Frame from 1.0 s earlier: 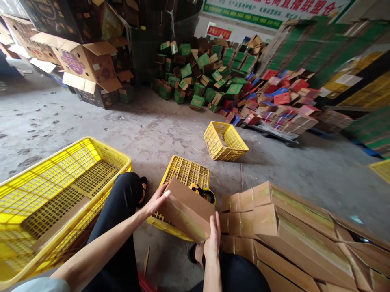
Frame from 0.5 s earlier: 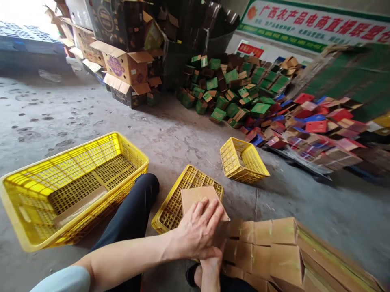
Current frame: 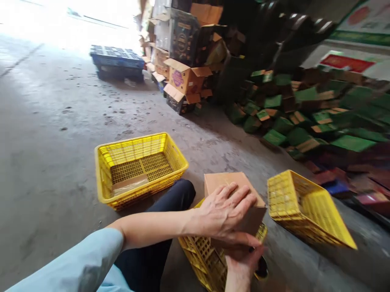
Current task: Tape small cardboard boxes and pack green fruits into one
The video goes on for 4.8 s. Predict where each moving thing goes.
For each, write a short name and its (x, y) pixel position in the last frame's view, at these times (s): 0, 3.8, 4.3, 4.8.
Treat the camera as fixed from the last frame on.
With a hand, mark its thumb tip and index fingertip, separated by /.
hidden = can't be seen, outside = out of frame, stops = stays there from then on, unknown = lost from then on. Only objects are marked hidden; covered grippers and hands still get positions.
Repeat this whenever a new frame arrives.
taped small cardboard box: (233, 208) (124, 181) (120, 174) (116, 168)
left hand: (258, 246)/(256, 196) (110, 172)/(118, 181) unknown

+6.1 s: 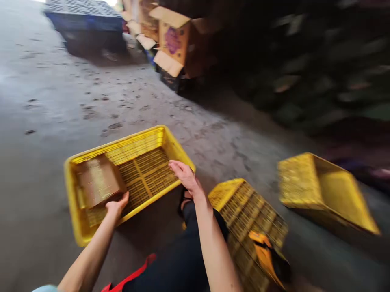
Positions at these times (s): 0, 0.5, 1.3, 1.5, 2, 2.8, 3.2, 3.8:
taped small cardboard box: (102, 181) hidden hidden hidden hidden (99, 224) stops
left hand: (119, 203)/(125, 191) (210, 205)/(222, 203) outside outside outside (234, 282)/(225, 239) (244, 276)/(243, 262) unknown
right hand: (171, 162)/(168, 161) outside outside unknown

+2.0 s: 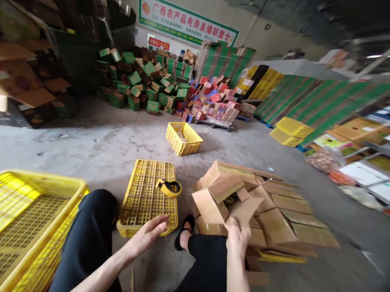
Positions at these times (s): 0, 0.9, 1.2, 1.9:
small cardboard box with open flaps: (216, 202) (157, 208) stops
left hand: (165, 222)/(169, 214) (143, 208)/(132, 194) (144, 199)/(145, 194) unknown

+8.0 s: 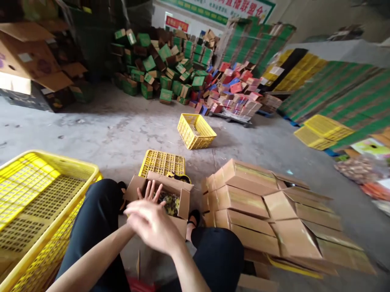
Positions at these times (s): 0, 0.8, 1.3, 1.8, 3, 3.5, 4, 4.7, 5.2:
bagged green fruits: (170, 203) (170, 203) (170, 203) (170, 203) (163, 198) (158, 196) (162, 198) (168, 199) (166, 202)
left hand: (162, 199)/(162, 186) (158, 191)/(158, 177) (153, 192)/(151, 180) (153, 192)/(151, 180) (151, 216)/(152, 192) (156, 207)/(154, 182) (157, 185)/(158, 187) unknown

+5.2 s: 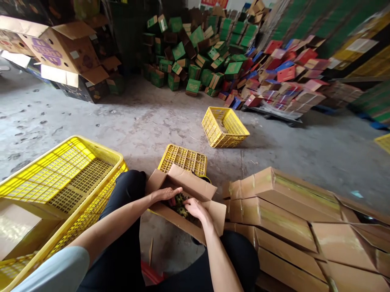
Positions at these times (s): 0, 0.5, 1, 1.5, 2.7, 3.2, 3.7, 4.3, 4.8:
bagged green fruits: (182, 204) (178, 203) (181, 203) (183, 203) (175, 200) (180, 208) stops
left hand: (181, 187)/(174, 204) (182, 185)/(175, 201) (182, 188)/(182, 188) (181, 196)/(178, 195) (177, 183)/(179, 185) (176, 183)/(174, 196) (183, 191)/(177, 199) (183, 190)/(178, 201) (181, 193)/(179, 202)
right hand: (188, 204)/(182, 202) (185, 208)/(178, 195) (193, 197)/(188, 198) (183, 215)/(189, 195) (176, 208)/(172, 196) (187, 214)/(184, 200) (189, 211)/(186, 205) (187, 215)/(181, 204) (187, 219)/(185, 210)

